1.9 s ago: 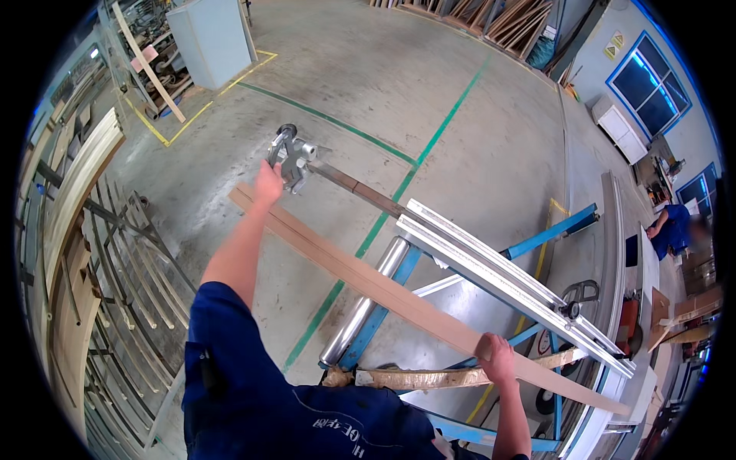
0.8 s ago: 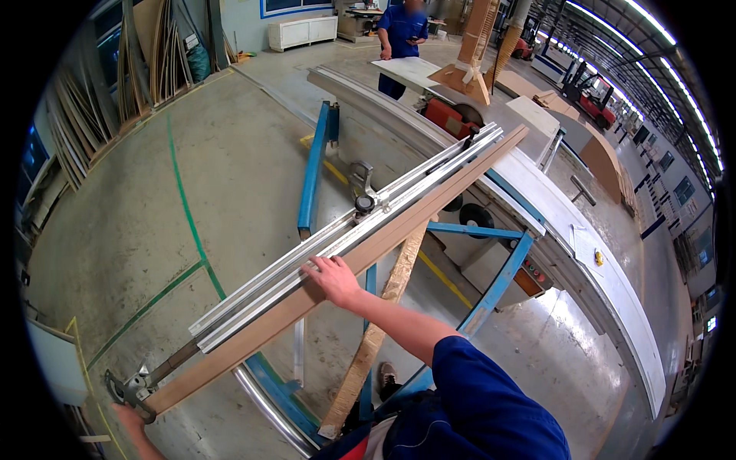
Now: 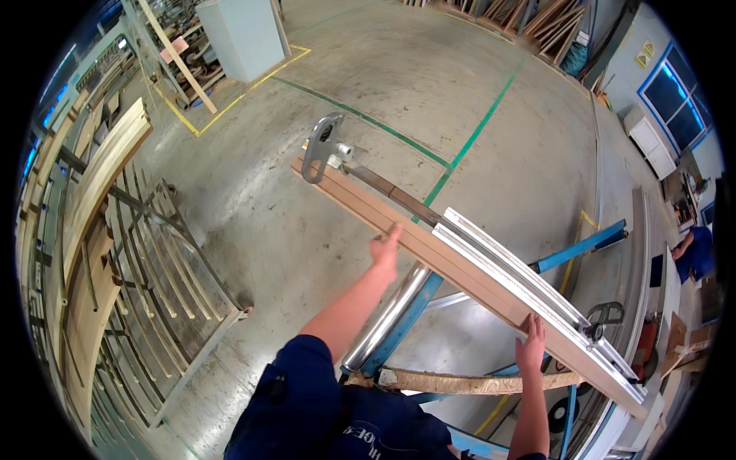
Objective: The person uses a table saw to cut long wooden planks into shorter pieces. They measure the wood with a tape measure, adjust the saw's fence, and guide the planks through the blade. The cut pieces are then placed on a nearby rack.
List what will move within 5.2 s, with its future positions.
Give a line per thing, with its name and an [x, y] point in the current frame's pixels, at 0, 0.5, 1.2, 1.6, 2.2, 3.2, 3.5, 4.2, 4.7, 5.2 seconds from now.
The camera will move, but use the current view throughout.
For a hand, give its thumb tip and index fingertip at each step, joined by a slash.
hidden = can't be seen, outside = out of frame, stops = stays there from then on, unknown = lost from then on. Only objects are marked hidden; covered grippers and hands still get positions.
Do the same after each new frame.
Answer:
bundle of long wooden planks: [506, 302] [516, 314] [529, 320] [534, 325] [512, 307] [511, 309] [511, 307] [507, 305] [528, 330] [524, 317]
left hand: [399, 226]/[384, 238] [411, 223]/[408, 231] [401, 213]/[401, 224] [404, 221]/[394, 235] [402, 230]/[391, 237] [425, 229]/[408, 242] [428, 229]/[411, 240] [406, 217]/[402, 225] [428, 234]/[413, 235] [415, 227]/[412, 235]
right hand: [519, 341]/[533, 314] [464, 374]/[473, 365] [444, 369]/[461, 357] [443, 369]/[460, 358] [445, 375]/[463, 362] [454, 381]/[469, 367] [454, 381]/[470, 368] [456, 382]/[472, 369] [451, 381]/[468, 369] [447, 374]/[465, 360]

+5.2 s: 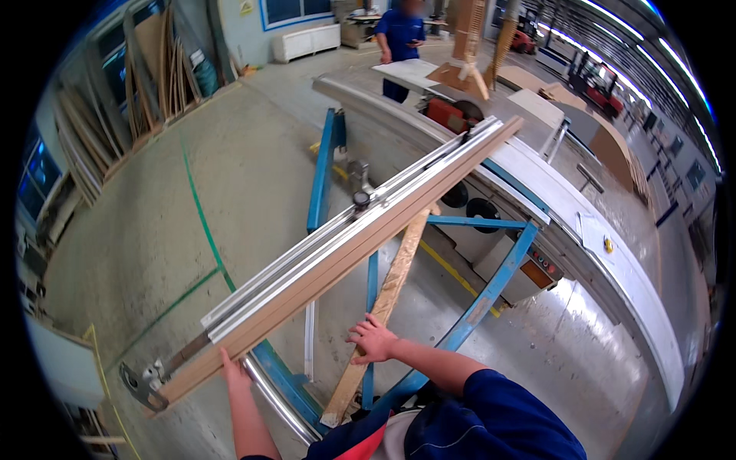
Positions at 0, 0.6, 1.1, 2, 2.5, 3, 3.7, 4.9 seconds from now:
bundle of long wooden planks: [345, 260] [358, 234] [358, 234] [375, 233] [394, 217] [400, 215] [396, 220] [350, 258]
left hand: [221, 348]/[233, 348] [360, 353]/[341, 347] [439, 281]/[429, 271] [440, 193]/[439, 175] [441, 194]/[442, 174] [444, 193]/[444, 173] [445, 190]/[444, 173] [406, 209]/[403, 225]
right hand: [355, 362]/[350, 340] [487, 329]/[483, 328] [512, 290]/[508, 290] [503, 196]/[497, 193] [473, 163]/[463, 139] stops

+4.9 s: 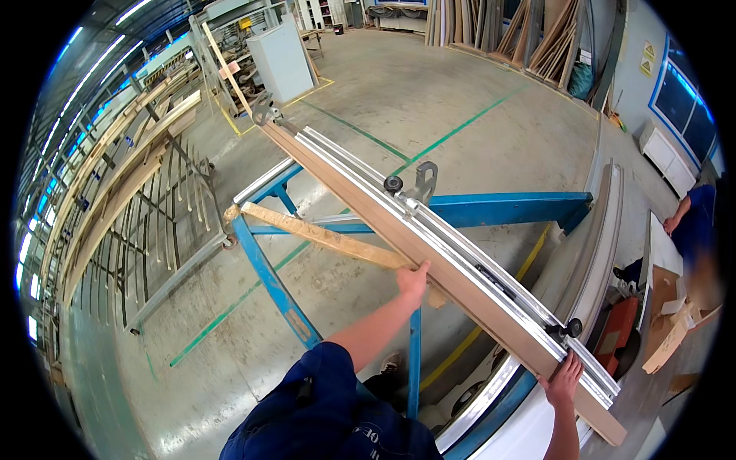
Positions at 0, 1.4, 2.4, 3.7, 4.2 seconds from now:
bundle of long wooden planks: [389, 230] [388, 229] [459, 278] [414, 240] [391, 230]
left hand: [431, 265]/[419, 270] [432, 265]/[407, 262] [501, 348]/[526, 340] [508, 352]/[529, 343] [503, 329]/[505, 310]

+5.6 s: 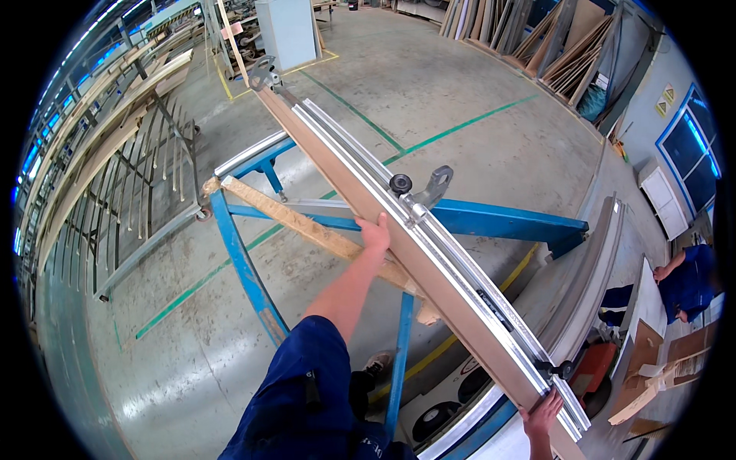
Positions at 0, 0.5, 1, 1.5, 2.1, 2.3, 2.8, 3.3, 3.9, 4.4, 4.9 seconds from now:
bundle of long wooden planks: [385, 230] [382, 229] [385, 228] [385, 229] [382, 228] [385, 231] [386, 230] [380, 227] [406, 247] [416, 265] [455, 296]
left hand: [383, 214]/[355, 216] [380, 212]/[350, 215] [385, 216]/[356, 218] [382, 215]/[358, 217] [376, 215]/[355, 217] [378, 216]/[358, 217] [381, 216]/[358, 218] [377, 216]/[357, 218] [366, 206]/[364, 208] [362, 197]/[357, 201] [474, 335]/[494, 318]
right hand: [517, 409]/[557, 388] [515, 405]/[554, 388] [514, 406]/[554, 387] [514, 407]/[554, 388] [514, 406]/[554, 387] [515, 407]/[554, 388] [516, 406]/[555, 388] [514, 405]/[554, 387] [507, 399]/[547, 381] stops

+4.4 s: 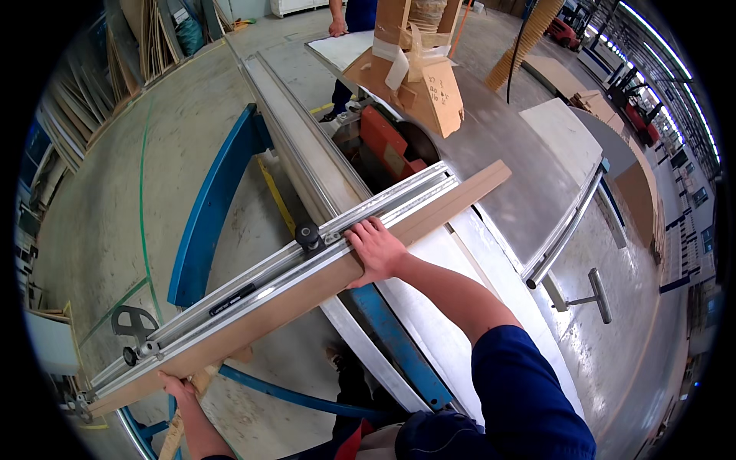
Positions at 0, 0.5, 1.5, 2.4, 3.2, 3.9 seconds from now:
bundle of long wooden planks: [195, 358] [202, 356] [215, 354] [196, 368] [172, 372] [186, 364]
sliding saw carriage with aluminium fence and blue frame: [178, 343] [178, 343] [184, 343] [174, 353] [169, 337] [186, 326]
left hand: [157, 369]/[164, 369] [263, 318]/[246, 298] [305, 309]/[300, 287] [312, 304]/[302, 286] [209, 368]/[197, 369] [157, 368]/[166, 359]
right hand: [351, 283]/[349, 232] [348, 281]/[346, 230] [348, 280]/[345, 228] [353, 276]/[351, 221] [368, 265]/[360, 214] [306, 377]/[284, 340]

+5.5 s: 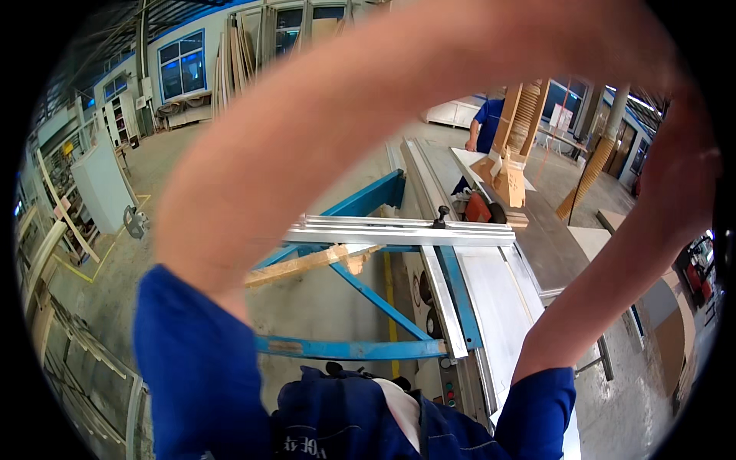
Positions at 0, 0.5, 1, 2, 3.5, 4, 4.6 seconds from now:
bundle of long wooden planks: hidden [391, 150] [202, 274] [253, 292] [281, 261] [240, 254] [232, 255]

